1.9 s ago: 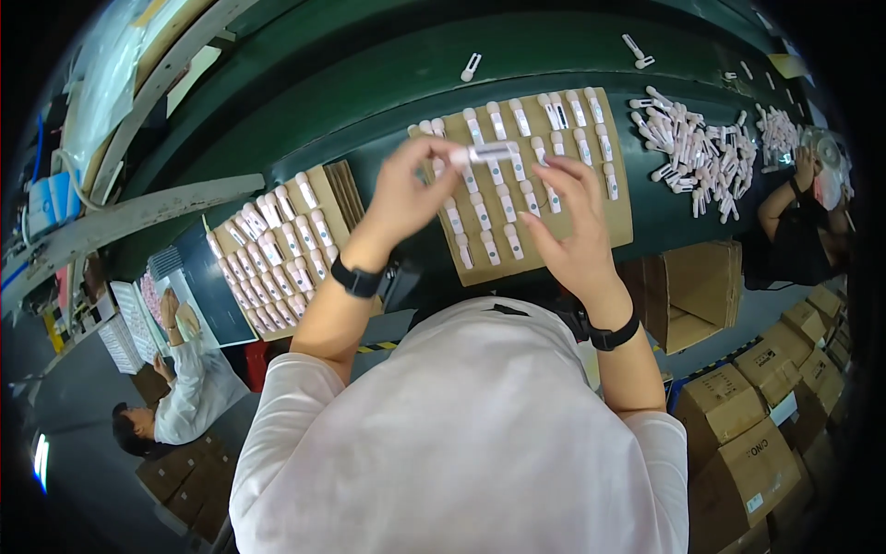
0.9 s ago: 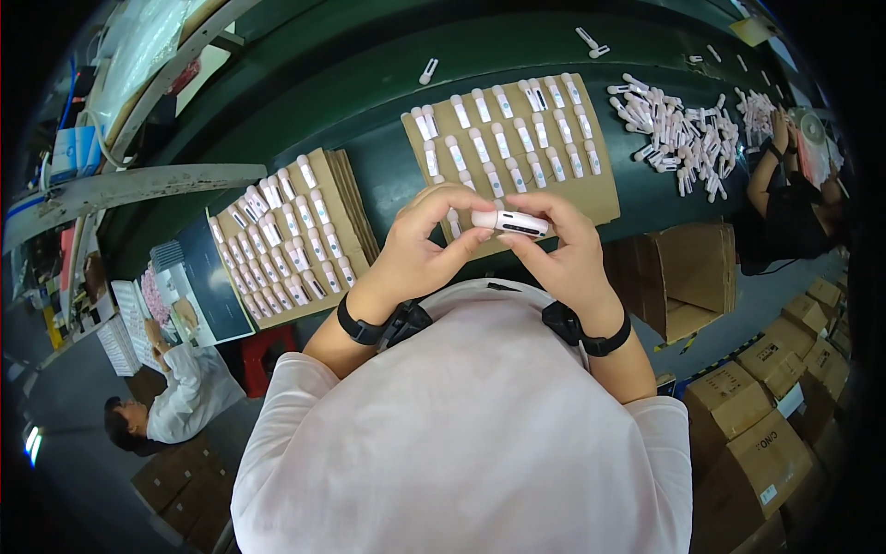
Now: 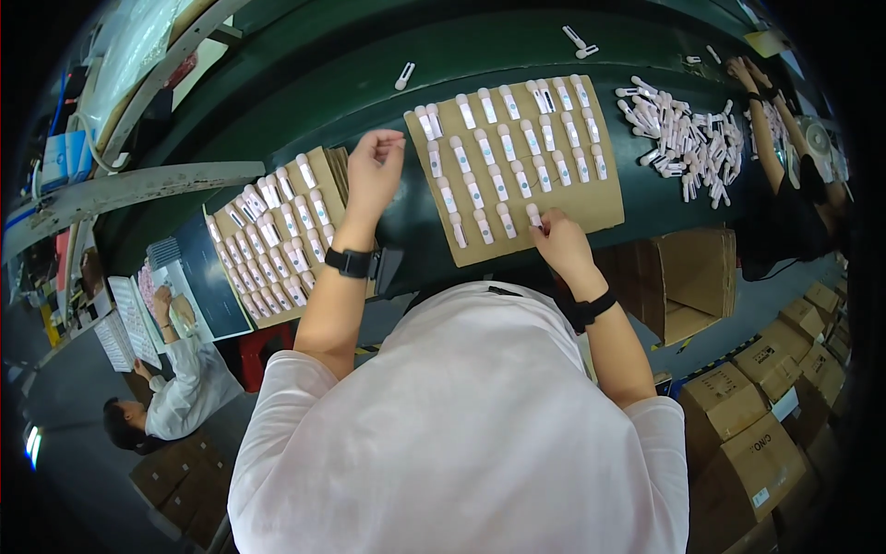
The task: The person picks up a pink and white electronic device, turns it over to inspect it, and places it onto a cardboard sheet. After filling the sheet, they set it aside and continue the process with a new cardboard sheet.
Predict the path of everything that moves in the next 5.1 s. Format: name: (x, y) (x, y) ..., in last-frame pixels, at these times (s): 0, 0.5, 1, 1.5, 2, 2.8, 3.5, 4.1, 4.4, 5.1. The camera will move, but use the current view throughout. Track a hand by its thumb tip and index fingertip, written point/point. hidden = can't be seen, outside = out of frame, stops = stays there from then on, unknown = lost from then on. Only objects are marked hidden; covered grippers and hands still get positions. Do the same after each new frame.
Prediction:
pink and white device: (404, 76) (389, 79) (379, 77) (490, 185) (505, 240) (540, 219) (537, 213) stops
pink and white device: (587, 51) (587, 51) (587, 51) (587, 51) (587, 51) (587, 51) (587, 51) (587, 51) (476, 48) (444, 40)
pink and white device: (573, 37) (573, 37) (573, 37) (573, 37) (573, 37) (573, 37) (573, 37) (573, 37) (463, 38) (493, 116)
left hand: (402, 144)/(401, 137) (387, 102)/(380, 100) (379, 94)/(373, 95) (480, 203)/(481, 186) (489, 232)/(490, 212) (467, 206)/(469, 191) (407, 153)/(407, 149) (437, 67)/(434, 61) (464, 68)/(460, 56) (427, 51)/(422, 48)
right hand: (533, 230)/(542, 225) (531, 230)/(545, 222) (547, 222)/(553, 210) (501, 209)/(504, 180) (509, 232)/(513, 210) (540, 229)/(548, 222) (535, 221)/(548, 215) (567, 238)/(573, 230) (585, 257)/(590, 249) (590, 249)/(593, 241)

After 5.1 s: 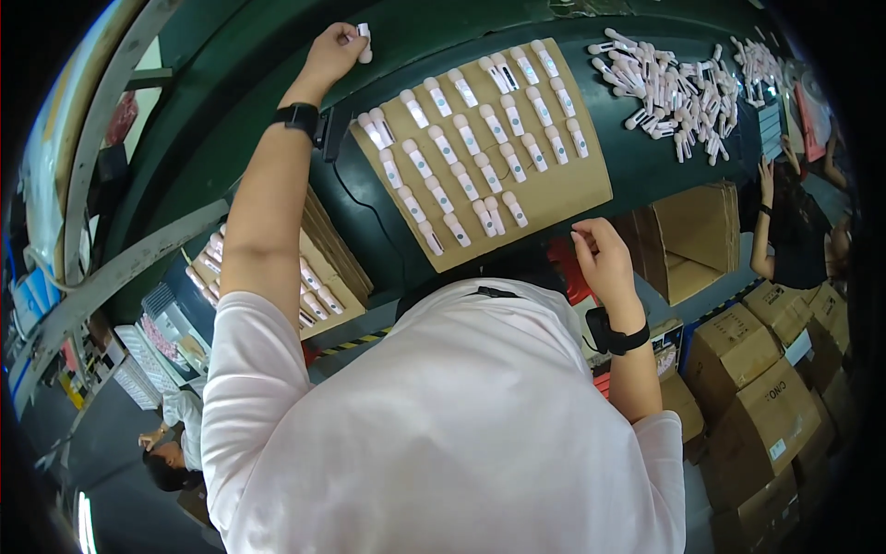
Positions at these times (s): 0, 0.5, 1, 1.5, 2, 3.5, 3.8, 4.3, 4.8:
pink and white device: (364, 43) (447, 337) (469, 350) (456, 355) (474, 348) hidden hidden hidden (537, 196)
pink and white device: (427, 137) (471, 323) (382, 384) (390, 373) (406, 369) (447, 317) (452, 348) (456, 339) (458, 336)
left hand: (367, 41)/(361, 38) (454, 268)/(473, 260) (421, 267)/(433, 257) (463, 296)/(464, 272) (470, 299)/(469, 276) (459, 281)/(462, 259) (461, 291)/(461, 264) (450, 289)/(445, 264) (456, 290)/(456, 264)
right hand: (577, 238)/(579, 230) (496, 263)/(487, 234) (495, 300)/(493, 284) (484, 299)/(486, 283) (492, 295)/(493, 284) (502, 241)/(500, 215) (490, 290)/(487, 264) (484, 294)/(478, 267) (488, 295)/(480, 274)

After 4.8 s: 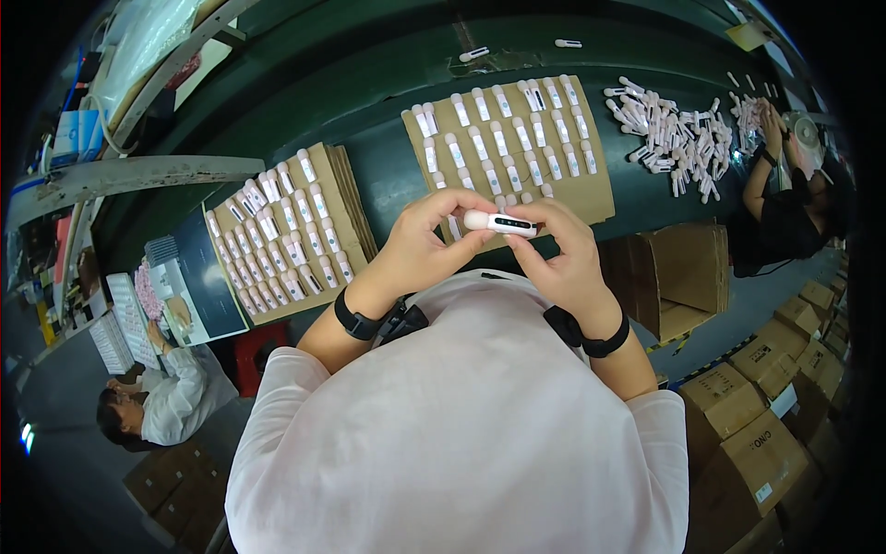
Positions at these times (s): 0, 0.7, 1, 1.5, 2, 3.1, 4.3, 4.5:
pink and white device: (501, 223) (499, 221) (500, 222) (563, 199) stops
pink and white device: (473, 54) (473, 54) (473, 54) (473, 54) (473, 54) (390, 58) (497, 198) (503, 204)
left hand: (484, 234)/(488, 209) (484, 230)/(486, 205) (491, 227)/(496, 210) (395, 130)/(395, 127) (401, 90)/(399, 86) (382, 89)/(377, 89) (480, 217)/(483, 195) (481, 221)/(482, 200)
right hand: (513, 238)/(510, 212) (513, 237)/(515, 212) (517, 238)/(520, 220) (563, 207)/(571, 206) (565, 210)/(572, 207) (574, 223)/(574, 214) (506, 222)/(507, 200) (511, 219)/(513, 198)

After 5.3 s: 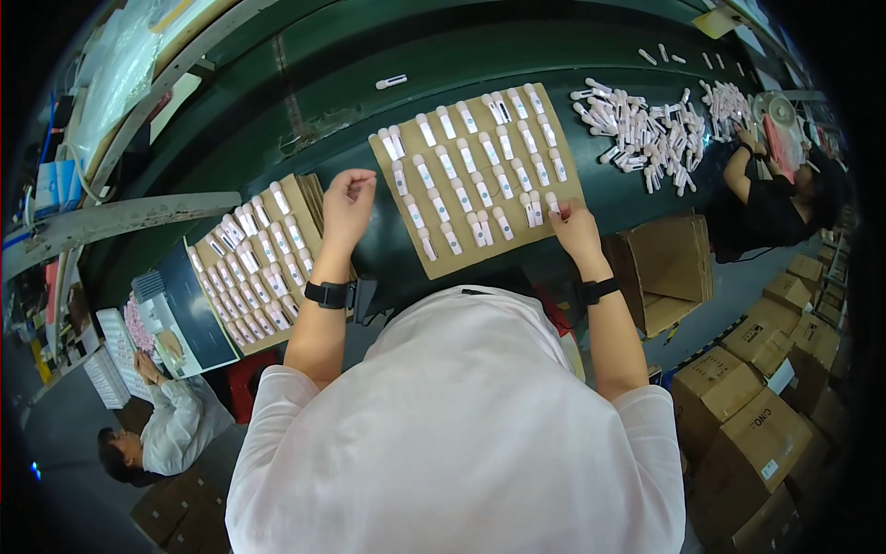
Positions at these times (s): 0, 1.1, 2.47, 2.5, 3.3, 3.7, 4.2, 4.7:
pink and white device: (392, 82) (361, 89) (432, 266) (433, 267) (558, 201) (568, 196) stops
left hand: (373, 181)/(373, 175) (353, 106)/(347, 103) (436, 246)/(440, 228) (435, 246)/(439, 228) (395, 213)/(395, 201) (379, 220)/(380, 212) (391, 212)/(391, 207) (425, 207)/(423, 203)
right hand: (551, 213)/(560, 211) (572, 239)/(576, 224) (461, 249)/(463, 222) (463, 250)/(465, 223) (554, 208)/(560, 201) (564, 202)/(572, 198) (566, 210)/(575, 200) (592, 214)/(597, 209)

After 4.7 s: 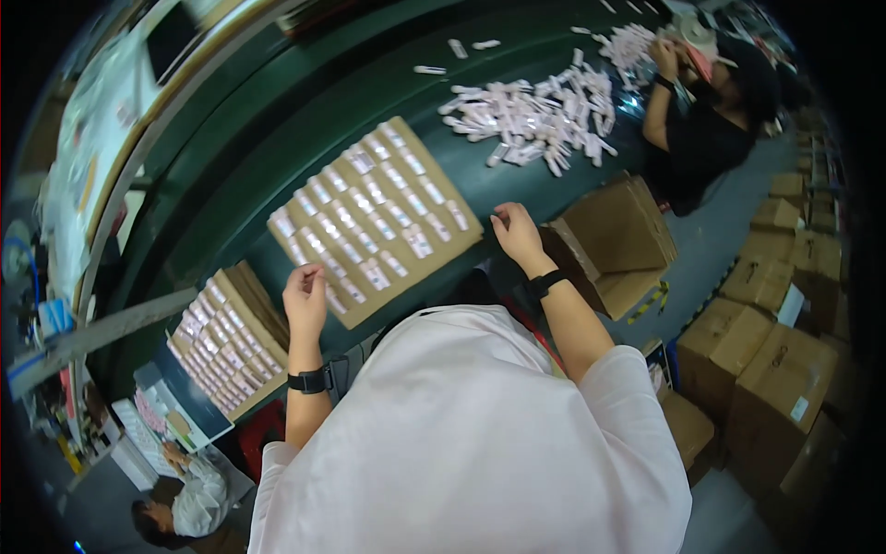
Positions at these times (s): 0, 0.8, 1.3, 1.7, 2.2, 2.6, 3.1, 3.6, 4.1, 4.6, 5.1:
cardboard sheet with rows of devices: (374, 219) (374, 219) (374, 219) (374, 219) (374, 219) (374, 219) hidden hidden hidden hidden (338, 226)
plain cardboard sheet: hidden (645, 229) (639, 221) (645, 228) (631, 161) (405, 206) (374, 217) (380, 212) (377, 214) (386, 206) (332, 228)
left hand: (322, 270)/(322, 266) (410, 241)/(405, 239) (414, 246)/(410, 245) (424, 247)/(420, 245) (460, 263)/(446, 228) (357, 268)/(333, 260) (326, 260)/(299, 267) (339, 256)/(328, 262) (338, 257)/(332, 262) unknown
right hand: (499, 221)/(504, 214) (636, 238)/(645, 231) (641, 235)/(643, 235) (699, 242)/(701, 238) (755, 215)/(748, 207) (500, 174)/(510, 146) (439, 177)/(455, 140) (440, 177)/(445, 172) (437, 174)/(440, 174) (446, 170)/(446, 168) (402, 159)/(402, 153)

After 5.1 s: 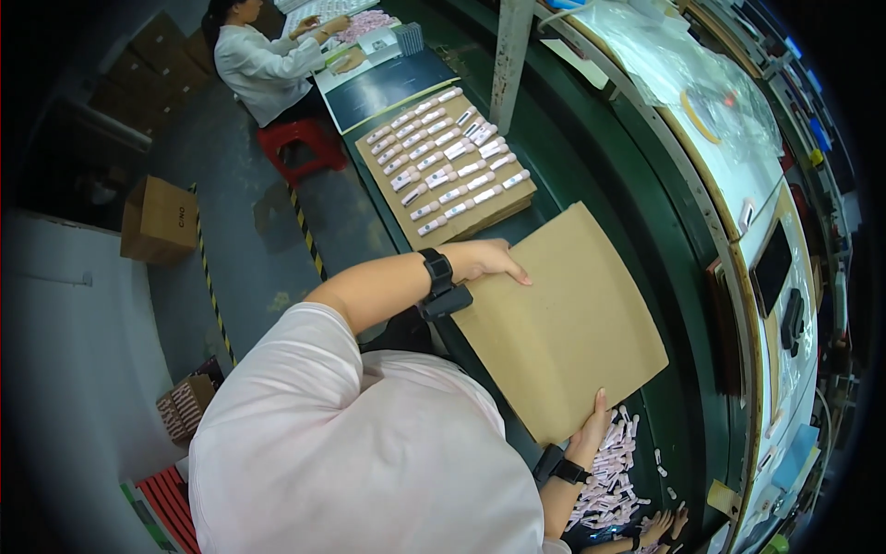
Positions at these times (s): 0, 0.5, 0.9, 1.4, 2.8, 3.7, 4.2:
cardboard sheet with rows of devices: (556, 325) (463, 195) (427, 150) (442, 157) hidden (431, 155) (431, 155)
plain cardboard sheet: (556, 321) (463, 188) (429, 145) (444, 153) (443, 146) (551, 344) (549, 349)
left hand: (528, 284)/(525, 273) (416, 144)/(424, 144) (369, 101)/(377, 102) (392, 104)/(400, 105) (376, 93)/(380, 90) (491, 313)/(512, 288) (513, 307)/(522, 287)
right hand: (601, 390)/(601, 382) (519, 255)/(528, 253) (452, 180)/(466, 191) (463, 189)/(480, 210) (457, 213)/(488, 213) (552, 404)/(574, 405) (564, 407)/(587, 410)

